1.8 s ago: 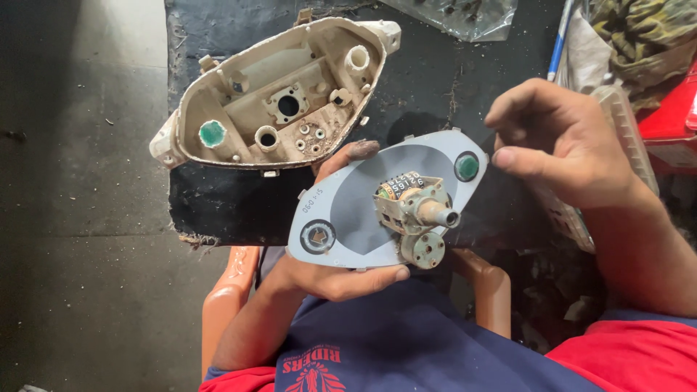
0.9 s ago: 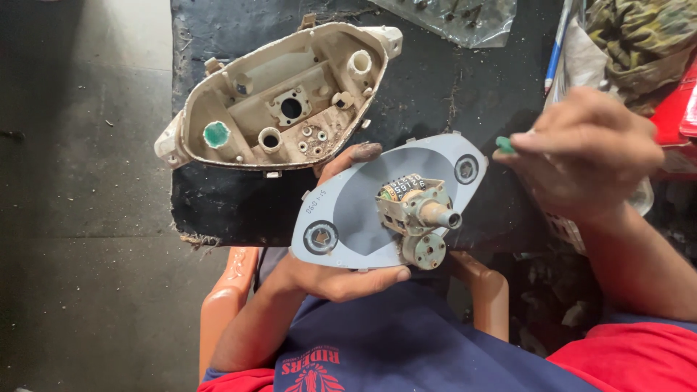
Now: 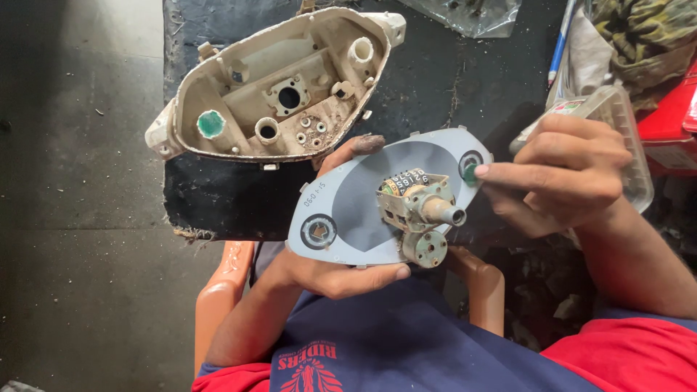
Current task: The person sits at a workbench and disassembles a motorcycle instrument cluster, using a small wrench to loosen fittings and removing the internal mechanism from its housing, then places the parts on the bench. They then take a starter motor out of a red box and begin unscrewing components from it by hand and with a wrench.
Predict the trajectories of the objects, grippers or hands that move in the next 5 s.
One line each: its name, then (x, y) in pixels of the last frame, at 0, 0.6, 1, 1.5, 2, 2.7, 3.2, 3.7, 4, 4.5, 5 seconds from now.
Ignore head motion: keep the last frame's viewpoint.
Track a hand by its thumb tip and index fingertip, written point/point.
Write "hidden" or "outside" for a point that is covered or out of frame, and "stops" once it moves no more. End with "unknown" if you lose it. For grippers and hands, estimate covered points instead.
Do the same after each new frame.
small blue lens disc: hidden hidden hidden hidden (536, 113) (530, 145) (541, 169) (533, 124) (526, 168) hidden hidden
right hand: (485, 173)/(481, 163) (474, 165)/(483, 147) (476, 164)/(479, 147) (548, 120)/(532, 75) (535, 117)/(536, 85) (529, 158)/(538, 132) (534, 178)/(541, 155) (553, 125)/(544, 132) (520, 175)/(531, 166) (458, 212)/(460, 200) (455, 217)/(452, 200)

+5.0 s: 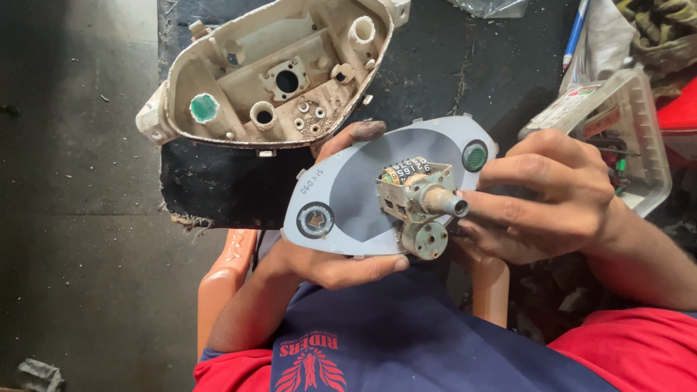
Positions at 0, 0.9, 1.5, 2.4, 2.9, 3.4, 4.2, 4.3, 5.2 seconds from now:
grey speedometer dial plate with mechanism: (390, 187) (393, 177) (399, 168) (402, 180) (401, 183) (403, 182) (423, 203) (423, 202) (460, 109)
left hand: (395, 264)/(374, 144) (396, 256)/(367, 134) (396, 246)/(348, 113) (397, 254)/(366, 134) (397, 254)/(377, 145) (401, 257)/(373, 139) (411, 264)/(391, 143) (413, 265)/(392, 143) (393, 226)/(344, 155)
right hand: (463, 210)/(460, 193) (494, 276)/(505, 249) outside/(378, 385) outside/(409, 346) (436, 260)/(456, 188) (430, 256)/(469, 187) (456, 229)/(461, 177) (457, 225)/(458, 180) (483, 122)/(472, 82)

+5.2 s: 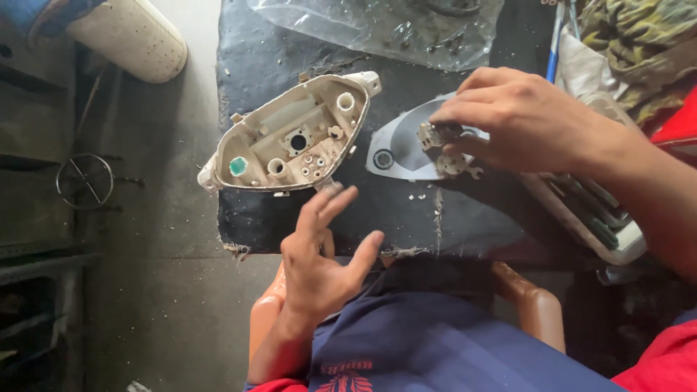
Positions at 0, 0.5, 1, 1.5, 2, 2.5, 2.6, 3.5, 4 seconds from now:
grey speedometer dial plate with mechanism: (423, 142) (421, 146) (418, 137) (413, 131) stops
left hand: (380, 240)/(335, 184) (451, 352)/(470, 309) (461, 327)/(468, 300) (440, 269)/(442, 263) (455, 212)/(469, 169) (448, 221)/(471, 170) (442, 223)/(474, 175) (464, 170)/(447, 105) (466, 169)/(443, 105)
right hand: (457, 150)/(438, 120) (443, 158)/(430, 115) (440, 160)/(431, 100) (472, 224)/(465, 186) (477, 214)/(477, 186) (485, 236)/(459, 199) (483, 231)/(454, 201) (493, 175)/(475, 172) (488, 179)/(475, 168)

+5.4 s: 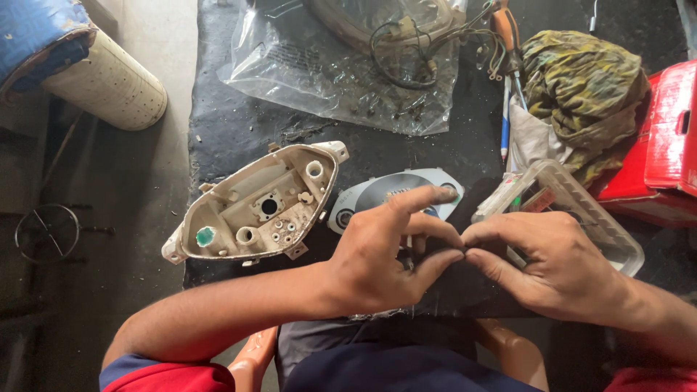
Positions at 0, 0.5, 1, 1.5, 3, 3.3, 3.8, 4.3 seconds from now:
small dark metal bit: (463, 249) (497, 219) (491, 195) (486, 173) (463, 150) (464, 152) hidden hidden
left hand: (454, 259)/(445, 188) (445, 231)/(429, 183) (434, 354)/(443, 337) (449, 369)/(449, 338) outside/(439, 358) (446, 390)/(438, 355) stops
right hand: (474, 259)/(466, 240) (508, 227)/(506, 205) (498, 180)/(488, 165) (488, 187)/(484, 164) (458, 172)/(460, 147) (456, 173)/(462, 147) (457, 171)/(469, 148) (455, 174)/(473, 161)

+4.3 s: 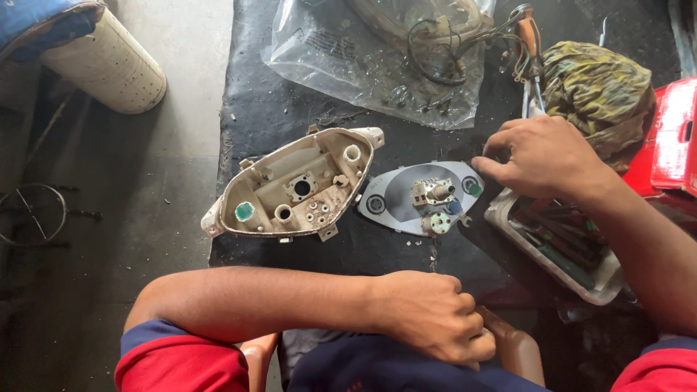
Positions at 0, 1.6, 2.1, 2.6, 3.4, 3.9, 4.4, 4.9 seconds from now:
clear plastic tub of tools: (556, 235) (556, 235) (556, 235) (556, 235) (604, 99) (638, 2) (602, 20) (620, 3)
left hand: (473, 368)/(466, 332) (469, 354)/(480, 338) (464, 352)/(480, 335) (466, 351)/(485, 335) (460, 348)/(476, 332) (463, 347)/(469, 333) (450, 346)/(459, 331) (453, 345)/(462, 332)

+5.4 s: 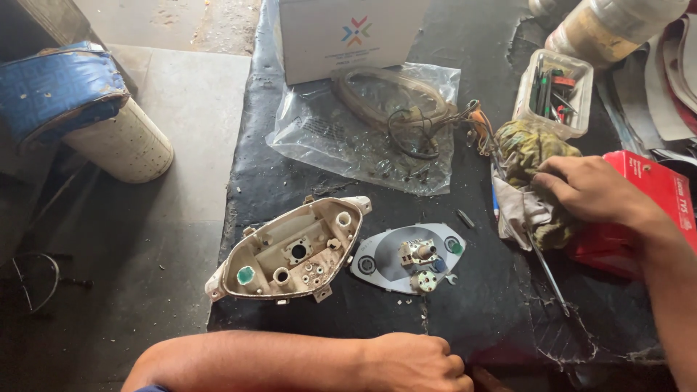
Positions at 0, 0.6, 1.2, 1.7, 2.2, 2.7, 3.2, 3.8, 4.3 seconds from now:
yellow-green patterned rag: (539, 169) (537, 166) (538, 164) (534, 164) (545, 177) (549, 179) (555, 160) stops
right hand: (541, 178)/(545, 175) (528, 186)/(543, 181) (528, 187)/(546, 181) (540, 183)/(544, 160) (573, 165)/(593, 162) (570, 195)/(569, 194) (508, 189)/(515, 170) (503, 194)/(528, 200) (509, 192)/(526, 191)

